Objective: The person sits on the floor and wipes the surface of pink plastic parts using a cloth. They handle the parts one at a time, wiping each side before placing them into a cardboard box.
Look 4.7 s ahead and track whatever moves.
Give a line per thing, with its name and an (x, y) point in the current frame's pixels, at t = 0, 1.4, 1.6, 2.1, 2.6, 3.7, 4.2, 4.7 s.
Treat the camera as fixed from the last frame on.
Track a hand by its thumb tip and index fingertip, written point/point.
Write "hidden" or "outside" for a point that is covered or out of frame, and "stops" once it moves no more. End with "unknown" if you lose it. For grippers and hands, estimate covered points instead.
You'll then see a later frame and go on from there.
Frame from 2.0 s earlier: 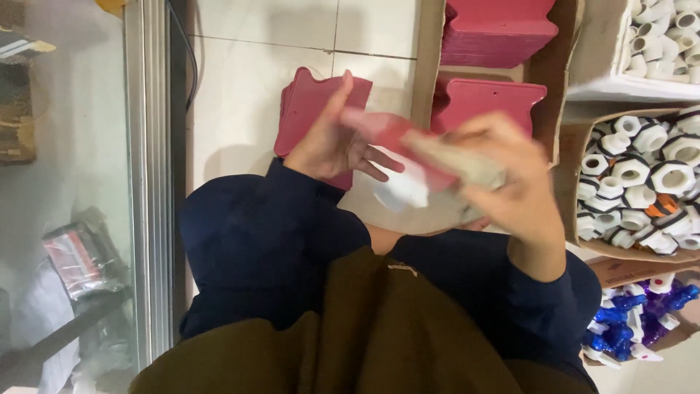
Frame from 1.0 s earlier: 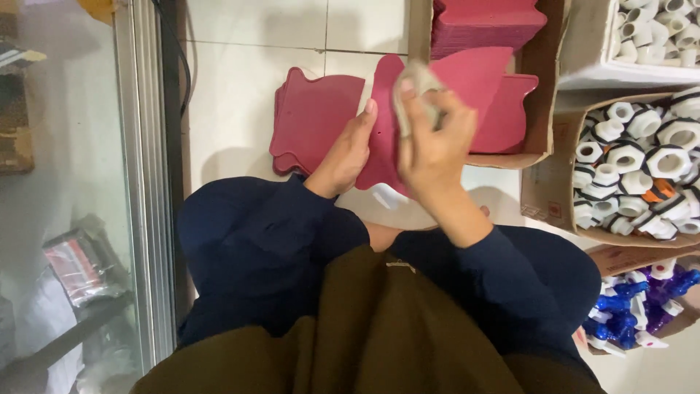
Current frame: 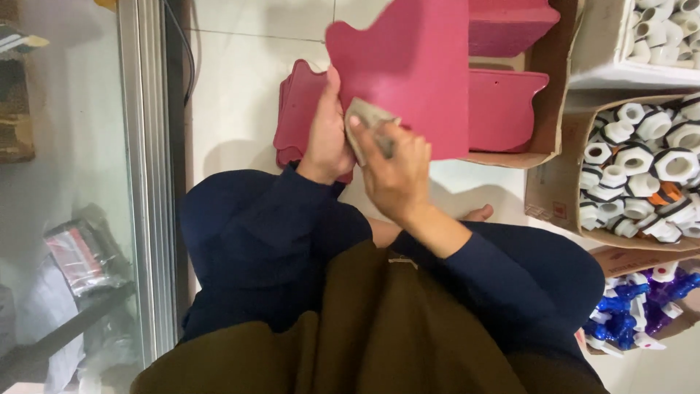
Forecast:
beige cloth: (370, 126) outside (687, 97) (664, 86) (634, 82) (391, 103) (474, 65) (444, 84)
pink plastic scraper: (402, 77) outside (508, 8) outside (506, 8) stops
pink plastic scraper: (304, 109) (304, 109) (304, 109) (304, 109) (304, 109) (423, 80) (422, 118) (425, 148)
left hand: (336, 70)/(380, 65) (519, 8)/outside (481, 40)/(497, 8) (492, 48)/outside (355, 77)/(335, 42) (365, 92)/(376, 99) (389, 108)/(405, 90) (393, 114)/(423, 108)
right hand: (378, 146)/(360, 119) outside outside (696, 62)/outside (661, 54)/(673, 22) (378, 135)/(392, 102) (462, 96)/(462, 55) (442, 110)/(436, 72)

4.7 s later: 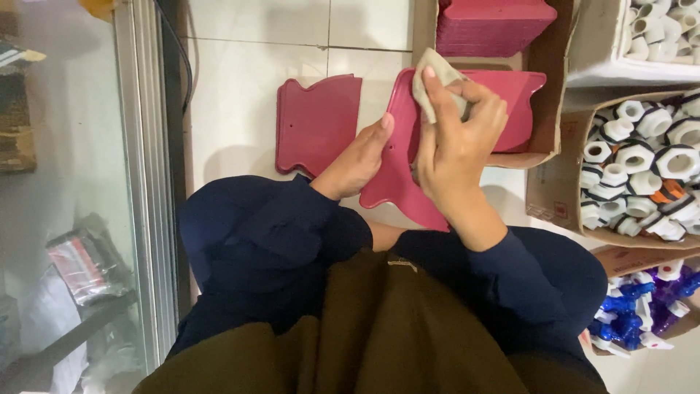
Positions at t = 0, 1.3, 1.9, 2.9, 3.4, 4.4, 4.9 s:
beige cloth: (437, 83) (459, 70) (423, 87) (364, 130) (383, 117) (399, 192) (398, 98)
pink plastic scraper: (421, 148) (408, 96) (443, 136) (356, 64) (388, 77) (394, 130) (409, 87)
left hand: (387, 115)/(418, 108) (342, 86)/(376, 91) (377, 105)/(415, 91) (270, 57)/(322, 45) (312, 64)/(361, 64) (350, 90)/(368, 99) (342, 79)/(389, 92)
right hand: (436, 109)/(429, 71) (450, 104)/(458, 58) (422, 114)/(416, 79) (379, 161)/(356, 127) (398, 128)/(375, 103) (407, 224)/(391, 191) (390, 108)/(392, 122)

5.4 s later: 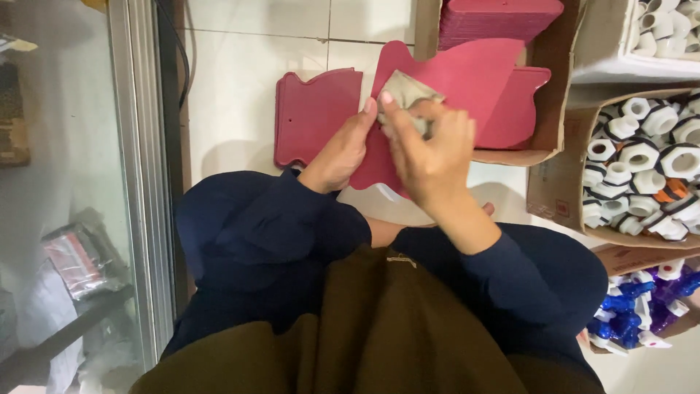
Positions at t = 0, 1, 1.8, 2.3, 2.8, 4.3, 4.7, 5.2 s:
beige cloth: (406, 101) (420, 99) (417, 95) (400, 98) outside (697, 91) (654, 98) (640, 93)
pink plastic scraper: (443, 109) (460, 130) (410, 73) (355, 61) (465, 91) hidden hidden hidden
pink plastic scraper: (316, 115) (316, 115) (316, 115) (316, 115) (316, 115) (316, 115) (319, 124) (354, 115)
stack of pink plastic scrapers: (315, 119) (315, 119) (315, 119) (315, 119) (315, 119) (315, 119) (315, 119) (364, 137)
left hand: (374, 95)/(412, 107) (393, 111)/(430, 126) (335, 76)/(380, 66) (278, 56)/(326, 33) (435, 79)/(451, 98) (424, 54)/(432, 23) (310, 107)/(269, 88) (334, 102)/(305, 96)
right hand: (393, 116)/(389, 97) (408, 113)/(406, 88) (407, 103)/(409, 104) (406, 109)/(400, 95) outside outside outside (678, 60)/(683, 32)

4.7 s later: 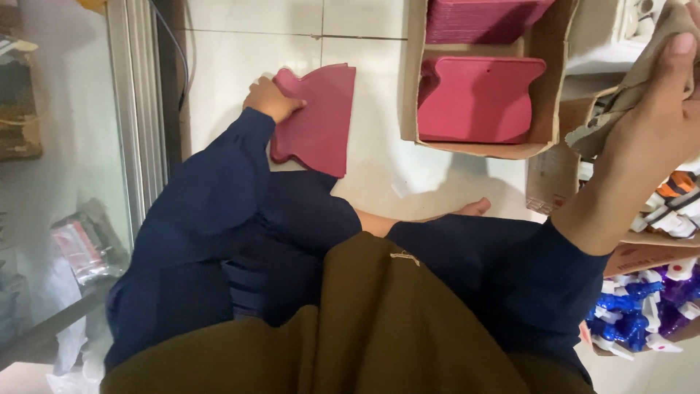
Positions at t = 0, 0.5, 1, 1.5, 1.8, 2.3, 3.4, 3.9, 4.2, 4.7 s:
beige cloth: (637, 82) (621, 77) (606, 77) (381, 81) (381, 85) (382, 92) (408, 68) (414, 70) (347, 121) (391, 94)
pink plastic scraper: (315, 118) (350, 109) (351, 96) (412, 101) (394, 121) (378, 109) (406, 129) (367, 78) (351, 68) (323, 66)
stack of pink plastic scrapers: (314, 123) (337, 123) (270, 104) stops
left hand: (308, 101)/(269, 83) (331, 96)/(304, 91) (332, 71)/(320, 77) (340, 95)/(344, 81) (373, 113)/(376, 73) (368, 107)/(376, 74) (375, 99)/(416, 97) (326, 71)/(348, 40) (307, 68)/(328, 54) (278, 59)/(320, 38)
right hand: (684, 44)/(694, 9) (658, 41)/(664, 12) (635, 36)/(642, 8) (390, 106)/(372, 72) (419, 79)/(419, 77) (390, 110)/(383, 95) (406, 99)/(392, 70) (418, 92)/(407, 65) (360, 145)/(347, 120) (396, 109)/(384, 86)

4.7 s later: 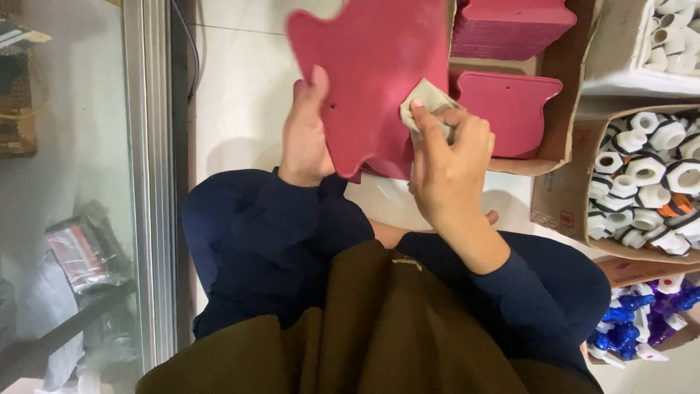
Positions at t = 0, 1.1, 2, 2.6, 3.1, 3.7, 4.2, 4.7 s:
beige cloth: (427, 109) (439, 197) (591, 88) (611, 92) (434, 97) (399, 113) (383, 131) (452, 90)
pink plastic scraper: (374, 82) (430, 131) (468, 113) (473, 124) (474, 112) (443, 80) (404, 63) (418, 76)
left hand: (319, 69)/(360, 49) (368, 104)/(375, 120) (390, 172)/(418, 104) (398, 182)/(434, 120) (412, 186)/(437, 128) (381, 158)/(403, 97) (344, 85)/(384, 79) (354, 90)/(391, 77)
right hand: (429, 124)/(421, 102) (446, 241)/(424, 194) (615, 72)/(635, 33) (640, 80)/(685, 46) (441, 116)/(452, 77) (412, 137)/(395, 107) (387, 153)/(373, 125) (465, 117)/(450, 80)

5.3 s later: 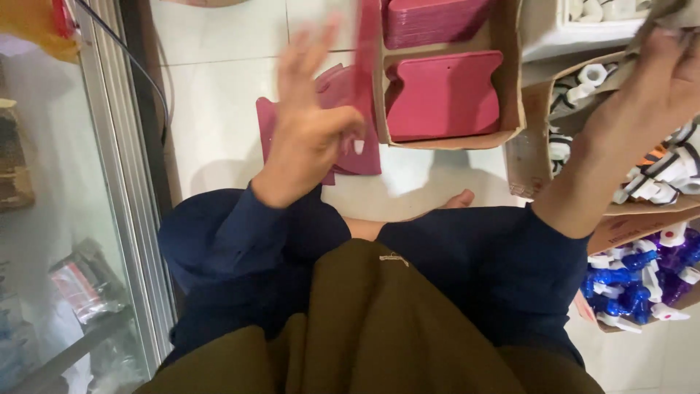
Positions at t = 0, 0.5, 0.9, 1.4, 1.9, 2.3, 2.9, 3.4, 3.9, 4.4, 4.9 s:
beige cloth: (656, 27) (649, 57) (647, 47) (635, 48) (624, 49) (598, 47) (559, 45) (532, 45) (505, 52) (364, 64) (357, 171)
pink plastic scraper: (366, 55) (509, 55) (492, 75) (452, 91) (451, 98) stops
pink plastic scraper: (352, 137) (352, 137) (352, 137) (352, 137) (352, 137) (352, 137) (352, 137) (339, 116) (312, 94) (338, 103) (324, 249)
stack of pink plastic scrapers: (328, 129) (328, 129) (328, 129) (328, 129) (328, 129) (328, 129) (317, 131) (333, 124) (313, 132) stops
left hand: (369, 113)/(363, 136) (443, 71)/(436, 85) (432, 82)/(426, 89) (435, 53)/(436, 67) (451, 80)/(455, 49) (290, 88)/(261, 81) (287, 110)/(261, 138) (328, 121)/(299, 120) (308, 100)/(300, 109) (321, 114)/(337, 107) (309, 217)/(331, 227)
right hand: (664, 34)/(672, 7) (681, 37)/outside (675, 34)/outside (665, 31)/outside (650, 29)/outside (614, 25)/outside (577, 26)/outside (546, 25)/outside (510, 38)/(508, 26) (373, 97)/(358, 69) (364, 196)/(349, 173)

